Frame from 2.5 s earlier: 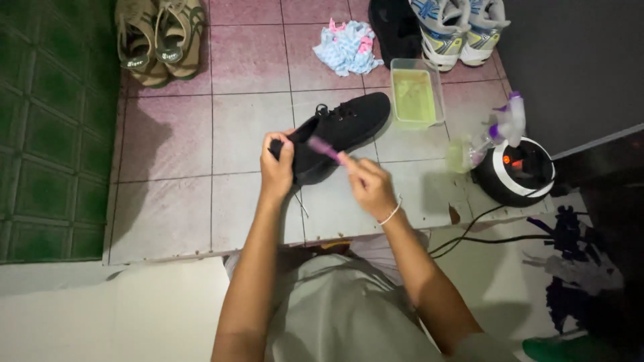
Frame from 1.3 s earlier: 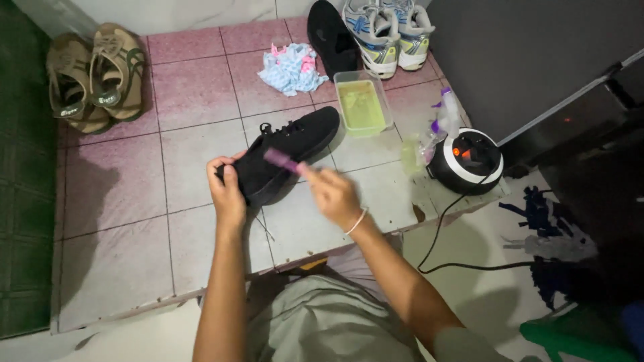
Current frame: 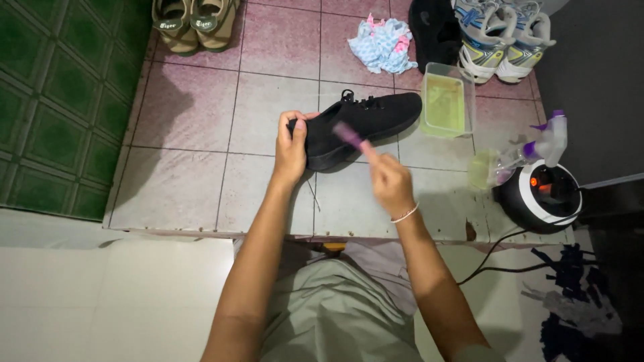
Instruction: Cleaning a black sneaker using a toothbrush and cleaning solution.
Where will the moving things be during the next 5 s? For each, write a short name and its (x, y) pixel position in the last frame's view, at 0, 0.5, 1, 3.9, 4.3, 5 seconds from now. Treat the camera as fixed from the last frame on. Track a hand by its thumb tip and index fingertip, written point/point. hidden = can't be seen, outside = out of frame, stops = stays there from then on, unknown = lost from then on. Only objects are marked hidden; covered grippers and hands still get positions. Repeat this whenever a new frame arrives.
black lace-up sneaker: (352, 128) (353, 125) (351, 124) (367, 130) (371, 128) (374, 134)
pink toothbrush: (361, 145) (352, 151) (408, 171) (423, 183) (422, 176) (423, 176)
left hand: (301, 117)/(305, 118) (301, 116)/(305, 118) (302, 120)/(300, 126) (333, 140)/(319, 141) (340, 144)/(326, 137) (341, 149)/(324, 144)
right hand: (373, 163)/(363, 145) (366, 166)/(357, 147) (415, 182)/(412, 180) (214, 313)/(204, 305) (407, 194)/(412, 195) (413, 183)/(416, 193)

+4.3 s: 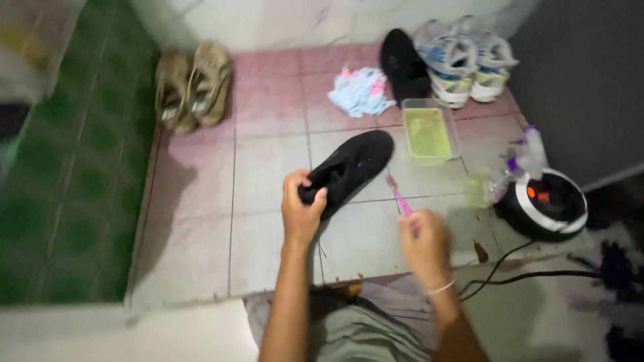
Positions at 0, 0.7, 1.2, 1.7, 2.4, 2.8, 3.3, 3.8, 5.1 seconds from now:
black lace-up sneaker: (348, 170) (354, 175) (349, 172) (349, 165) (321, 144) (321, 143) (322, 145) stops
pink toothbrush: (404, 205) (409, 205) (441, 150) (416, 145) (329, 162) (317, 164) (335, 159) (361, 136) (343, 153)
left hand: (323, 189)/(309, 184) (325, 192)/(310, 190) (323, 196)/(309, 194) (328, 175)/(303, 176) (281, 143)/(281, 159) (261, 147)/(285, 153) (267, 147)/(287, 146) (268, 147)/(288, 146) (262, 152)/(285, 158)
right hand: (396, 224)/(401, 225) (403, 213)/(408, 223) (438, 178)/(436, 155) (419, 165)/(417, 144) (348, 172)/(336, 162) (339, 172)/(327, 167) (357, 167)/(344, 155) (371, 156)/(363, 140) (358, 169)/(345, 153)

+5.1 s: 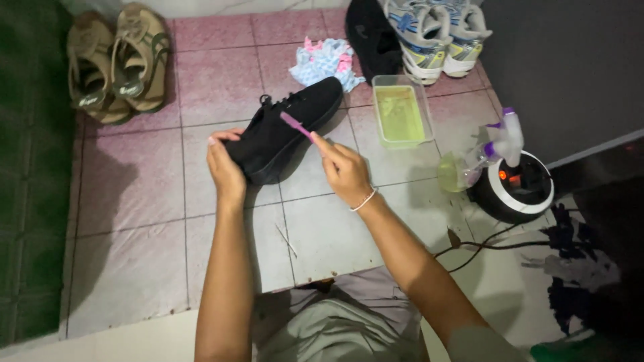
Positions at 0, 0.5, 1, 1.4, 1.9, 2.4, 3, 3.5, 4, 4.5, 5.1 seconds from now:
black lace-up sneaker: (284, 128) (300, 141) (301, 139) (297, 140) (303, 137) (290, 146) (289, 140) (277, 134) stops
pink toothbrush: (309, 135) (387, 125) (409, 130) (340, 126) (357, 134) (324, 141) (348, 131) (298, 143) (287, 169) (295, 166) (303, 155)
left hand: (210, 136)/(239, 141) (229, 139)/(253, 150) (258, 156)/(263, 138) (256, 158)/(266, 140) (279, 153)/(268, 166) (232, 140)/(239, 164) (217, 128)/(226, 141) (205, 137)/(226, 146) (202, 137)/(229, 141) (205, 137)/(226, 142) (205, 140)/(224, 144)
right hand: (326, 152)/(311, 134) (389, 136)/(383, 114) (408, 155)/(407, 133) (352, 148)/(343, 125) (364, 153)/(360, 130) (344, 158)/(331, 138) (357, 152)/(347, 137) (314, 162)/(299, 146) (309, 172)/(298, 171) (310, 176)/(297, 167) (325, 164)/(314, 157)

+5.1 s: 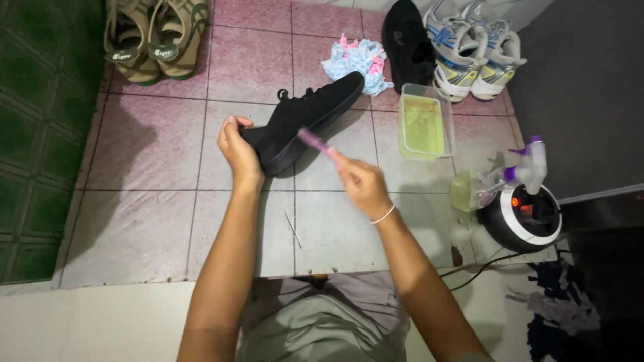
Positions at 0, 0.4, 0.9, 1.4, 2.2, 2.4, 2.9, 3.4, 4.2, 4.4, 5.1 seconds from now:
black lace-up sneaker: (300, 122) (303, 121) (304, 125) (307, 130) (304, 149) (304, 149) (304, 147) (310, 147) stops
pink toothbrush: (326, 150) (355, 127) (304, 172) (366, 133) (435, 146) (374, 153) (362, 161) (360, 163) (377, 156) (369, 159) (438, 150)
left hand: (230, 117)/(248, 125) (234, 116)/(249, 124) (237, 118)/(253, 125) (237, 122)/(252, 128) (232, 123)/(239, 138) (234, 123)/(241, 137) (237, 121)/(249, 138) (243, 124)/(257, 140) (240, 121)/(253, 140) (239, 121)/(253, 139) (242, 119)/(254, 134)
right hand: (346, 163)/(337, 154) (364, 152)/(356, 137) (328, 174)/(318, 172) (372, 157)/(367, 144) (429, 171)/(429, 148) (390, 176)/(384, 156) (381, 179)/(375, 163) (381, 180)/(376, 163) (392, 173)/(386, 156) (384, 177)/(379, 158) (430, 171)/(437, 150)

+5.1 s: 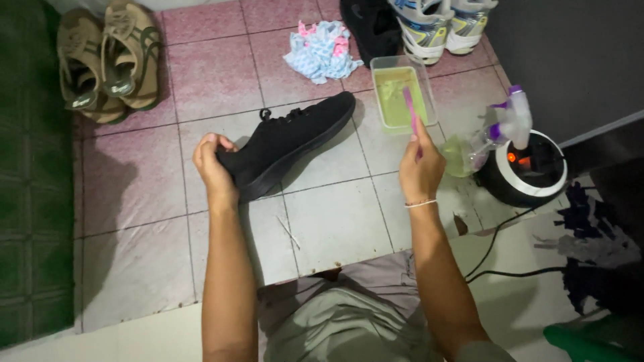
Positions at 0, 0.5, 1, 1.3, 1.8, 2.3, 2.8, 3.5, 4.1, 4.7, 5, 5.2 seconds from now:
pink toothbrush: (414, 118) (329, 153) (358, 130) (359, 127) (358, 129) (301, 171) (272, 172) (279, 180) (412, 125) (405, 125) (405, 125) (401, 122)
left hand: (210, 136)/(227, 147) (215, 140)/(231, 150) (219, 140)/(233, 149) (218, 139)/(232, 148) (220, 139)/(233, 148) (211, 138)/(235, 146) (194, 140)/(234, 142) (218, 139)/(231, 144) (231, 147)/(242, 159) (232, 147)/(241, 151) stops
right hand: (410, 141)/(412, 118) (349, 167)/(336, 151) (369, 156)/(361, 137) (369, 151)/(362, 132) (368, 153)/(359, 135) (321, 180)/(306, 169) (297, 180)/(275, 170) (303, 189)/(287, 178) (417, 148)/(418, 124) (410, 152)/(410, 129) (408, 149)/(409, 127) (405, 148)/(405, 125)

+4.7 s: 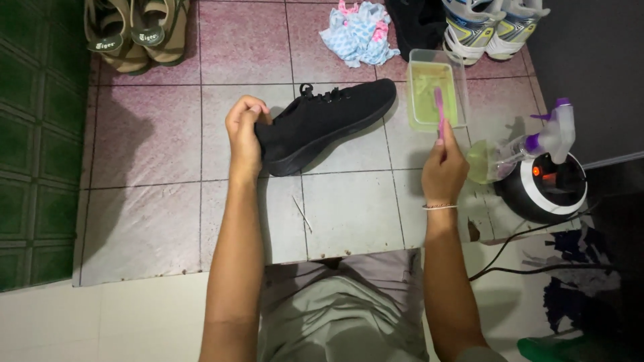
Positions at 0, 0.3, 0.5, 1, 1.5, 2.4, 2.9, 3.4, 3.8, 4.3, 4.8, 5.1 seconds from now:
pink toothbrush: (441, 116) (442, 115) (437, 111) (447, 115) (441, 113) (441, 114) (442, 114) (442, 114) (423, 110) (373, 124) (352, 130) (321, 160)
right hand: (440, 145)/(445, 121) (439, 141)/(445, 118) (437, 140)/(441, 115) (442, 140)/(447, 116) (444, 137)/(445, 115) (440, 137)/(439, 113) (441, 138)/(440, 114) (443, 138)/(442, 114) (428, 139)/(428, 110) (395, 146)/(389, 140) (371, 150)/(360, 132) (346, 169)/(324, 159)

